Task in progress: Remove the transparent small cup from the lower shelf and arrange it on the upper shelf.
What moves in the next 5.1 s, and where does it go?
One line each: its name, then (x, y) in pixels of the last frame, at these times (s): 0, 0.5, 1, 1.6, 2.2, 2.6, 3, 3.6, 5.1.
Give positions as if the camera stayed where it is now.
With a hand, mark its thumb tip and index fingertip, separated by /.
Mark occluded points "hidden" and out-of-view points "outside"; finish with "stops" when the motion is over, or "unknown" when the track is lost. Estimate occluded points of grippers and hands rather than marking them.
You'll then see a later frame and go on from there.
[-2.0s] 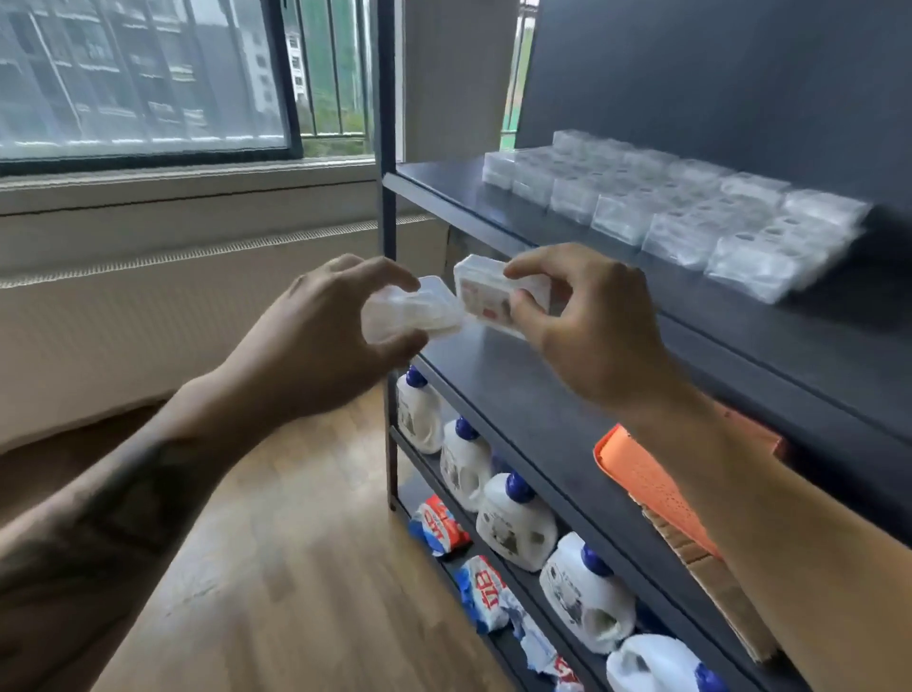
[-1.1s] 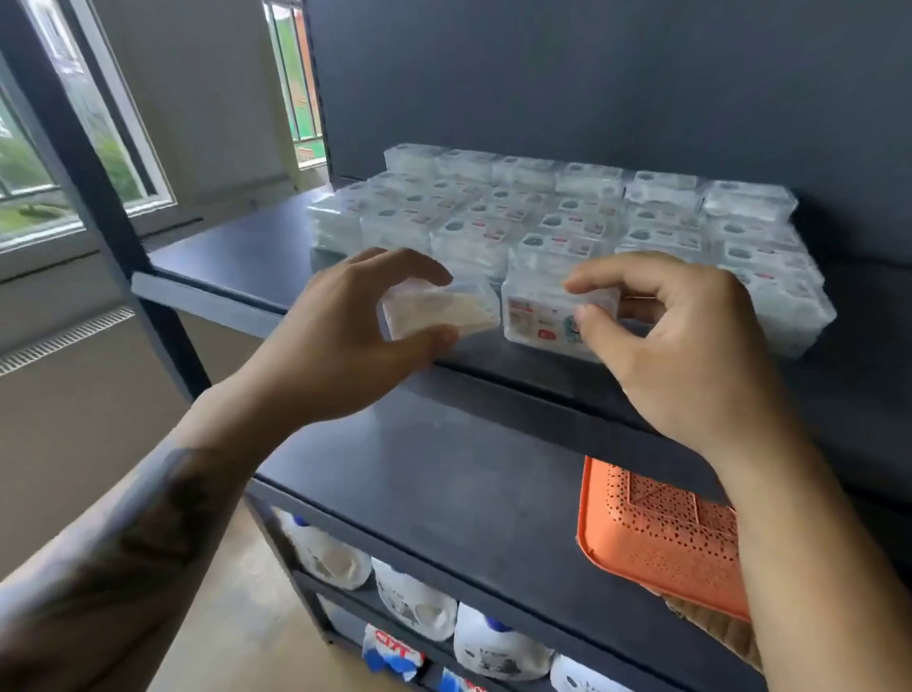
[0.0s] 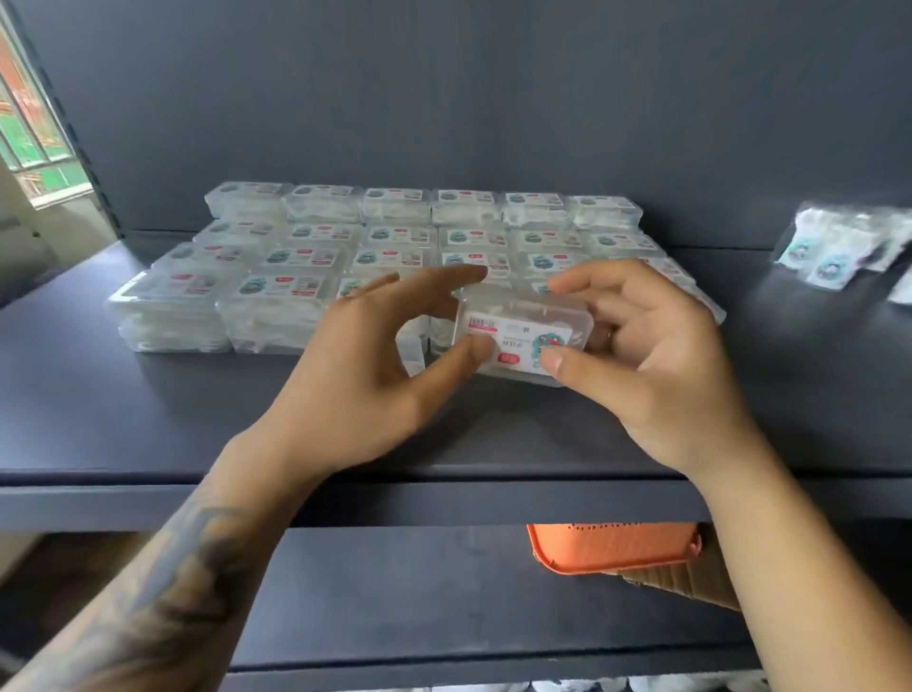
clear rectangular floss pick box: (522, 337) (505, 312) (513, 327) (388, 338) (224, 284) (232, 218) (222, 220) stops
clear rectangular floss pick box: (412, 347) (412, 347) (412, 347) (412, 347) (412, 347) (412, 347) (412, 347) (412, 347) (359, 379)
left hand: (485, 336)/(481, 275) (483, 337)/(460, 282) (478, 364)/(480, 244) (414, 414)/(370, 262) (228, 323)/(172, 223) (158, 306)/(138, 249) (169, 309)/(144, 253) (275, 317)/(260, 259) (330, 380)/(335, 351)
right hand: (544, 354)/(555, 294) (517, 331)/(549, 265) (531, 332)/(562, 267) (410, 343)/(423, 290) (262, 330)/(226, 247) (261, 239)/(246, 201) (246, 228)/(234, 199) (288, 223)/(268, 215) (391, 383)/(392, 322)

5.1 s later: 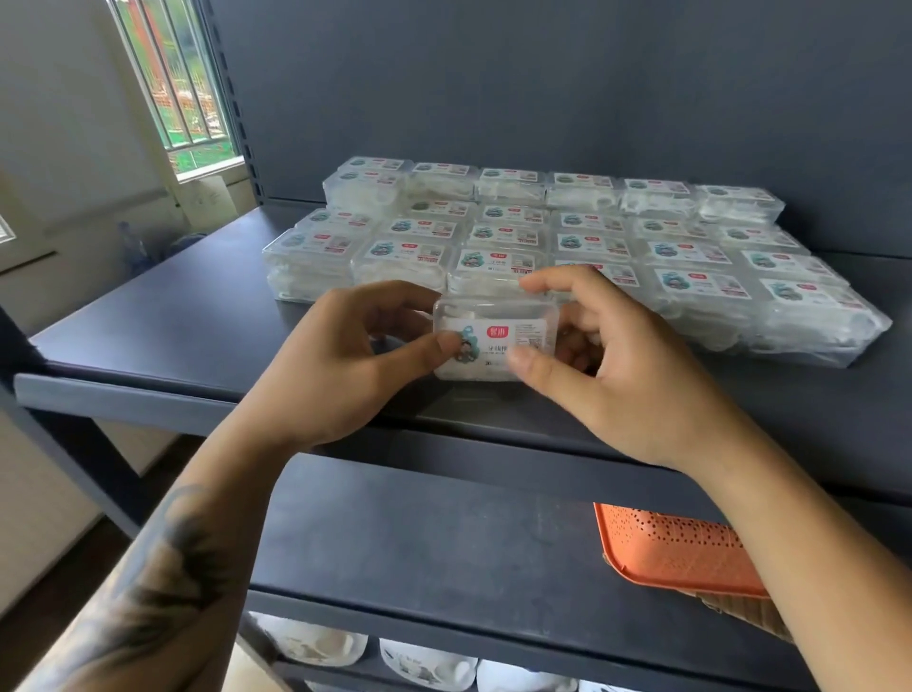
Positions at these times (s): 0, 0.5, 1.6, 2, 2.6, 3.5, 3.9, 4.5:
clear rectangular floss pick box: (494, 338) (486, 331) (420, 187) (415, 188) (429, 197) hidden hidden hidden
left hand: (457, 339)/(459, 315) (445, 325)/(452, 314) (404, 260)/(383, 243) (404, 254)/(382, 237) (581, 265)/(552, 236) unknown
right hand: (516, 349)/(519, 291) (512, 377)/(494, 316) (457, 193)/(431, 171) (456, 195)/(431, 169) (640, 252)/(621, 241) unknown

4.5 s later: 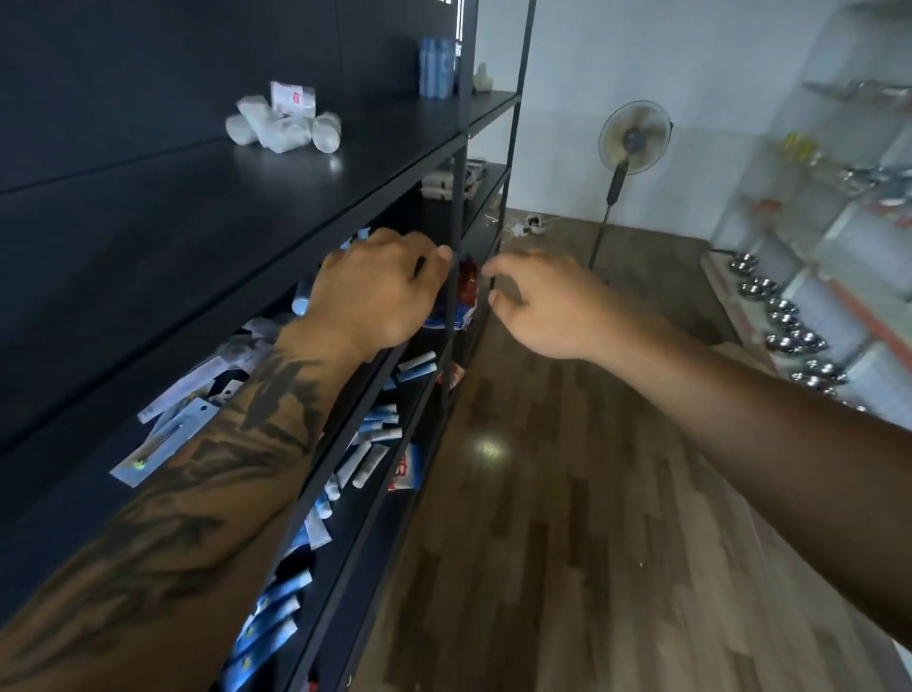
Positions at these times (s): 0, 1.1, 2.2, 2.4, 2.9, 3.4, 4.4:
small transparent labeled cup: (292, 100) (292, 100) (304, 103) (304, 100) (347, 145) (396, 193) outside
small transparent labeled cup: hidden hidden (338, 127) (339, 121) (364, 114) (393, 159) (393, 570)
left hand: (441, 251)/(428, 279) (401, 144)/(379, 146) (331, 103)/(310, 95) (332, 101)/(310, 87) (377, 138)/(352, 122) (423, 177)/(396, 164) (568, 602)/outside
right hand: (493, 288)/(483, 266) (416, 159)/(406, 149) (344, 139)/(317, 116) (349, 133)/(321, 106) (374, 128)/(351, 100) (409, 174)/(378, 146) (438, 560)/(334, 593)

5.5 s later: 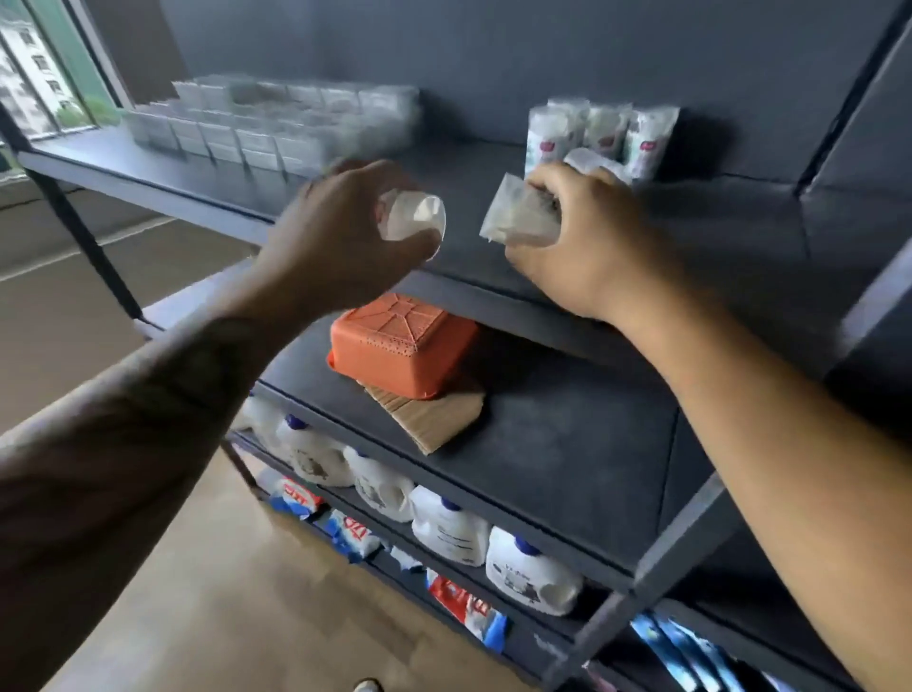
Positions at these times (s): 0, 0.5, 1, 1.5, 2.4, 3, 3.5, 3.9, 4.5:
small transparent labeled cup: (410, 218) (403, 132) (430, 123) (429, 134) stops
small transparent labeled cup: (522, 214) (525, 186) (519, 183) (520, 185) (504, 150) (500, 173) stops
small transparent labeled cup: (596, 166) (596, 166) (596, 166) (596, 166) (592, 170) (590, 173) (551, 101) (509, 105) (513, 99)
left hand: (433, 229)/(417, 191) (462, 174)/(471, 156) (484, 171)/(484, 163) (511, 131)/(516, 141) (503, 128)/(514, 129) (500, 138)/(515, 161) (507, 115)/(517, 91) (502, 129)/(512, 89) (510, 106)/(515, 102)
right hand: (509, 243)/(520, 193) (516, 220)/(541, 166) (503, 207)/(543, 156) (503, 209)/(533, 168) (485, 184)/(525, 147) (583, 154)/(612, 130) (553, 106)/(576, 73) (512, 37)/(528, 83) (525, 67)/(534, 62)

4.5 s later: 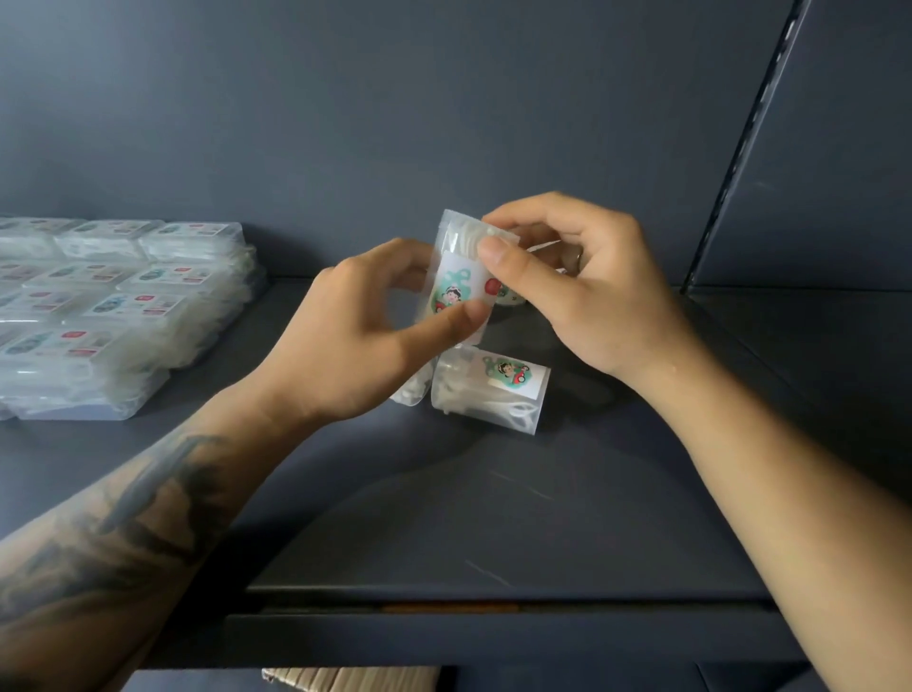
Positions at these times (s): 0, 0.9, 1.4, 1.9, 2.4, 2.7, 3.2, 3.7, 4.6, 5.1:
small transparent labeled cup: (490, 390) (490, 390) (490, 390) (488, 390) (491, 351) (497, 316) (476, 293) (481, 301) (566, 299) (560, 292)
small transparent labeled cup: (466, 278) (523, 299) (507, 289) stops
left hand: (480, 297)/(460, 276) (495, 337)/(467, 315) (494, 344)/(462, 323) (433, 319)/(439, 341) (414, 300)/(446, 289) (463, 319)/(452, 269) (486, 331)/(487, 304) (496, 335)/(492, 310) (495, 360)/(474, 314) (493, 360)/(473, 317)
right hand: (489, 242)/(486, 229) (520, 298)/(537, 260) (503, 307)/(518, 254) (468, 352)/(483, 349) (457, 354)/(463, 309) (464, 294)/(531, 271) (521, 218)/(503, 239) (470, 302)/(498, 252) (552, 310)/(578, 262) (557, 308)/(571, 257)

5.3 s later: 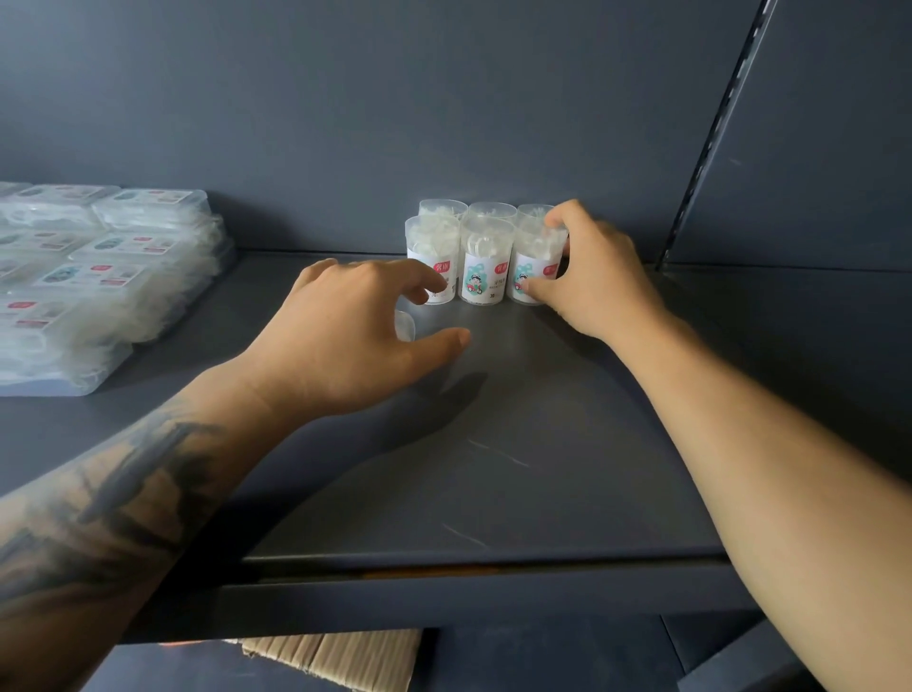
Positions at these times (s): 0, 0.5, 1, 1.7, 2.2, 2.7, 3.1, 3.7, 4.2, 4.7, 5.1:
small transparent labeled cup: (403, 327) (366, 330) (370, 326) (445, 290) (439, 275) (455, 262) (446, 290) (432, 290) (429, 285) stops
left hand: (467, 328)/(447, 287) (399, 366)/(391, 283) (400, 376)/(381, 327) (467, 327)/(452, 299) (483, 327)/(448, 305) (464, 331)/(465, 304) (465, 349)/(449, 325) (455, 370)/(411, 325) (451, 375)/(406, 322) (445, 381)/(399, 321) (455, 460)/(406, 381)
right hand: (527, 283)/(547, 231) (470, 298)/(479, 264) (395, 333)/(408, 309) (460, 239)/(467, 246) (448, 256)/(459, 234) (479, 236)/(470, 213) (449, 286)/(461, 245) (433, 303)/(442, 259) (434, 295)/(439, 256) (445, 287)/(474, 209) (505, 453)/(522, 378)

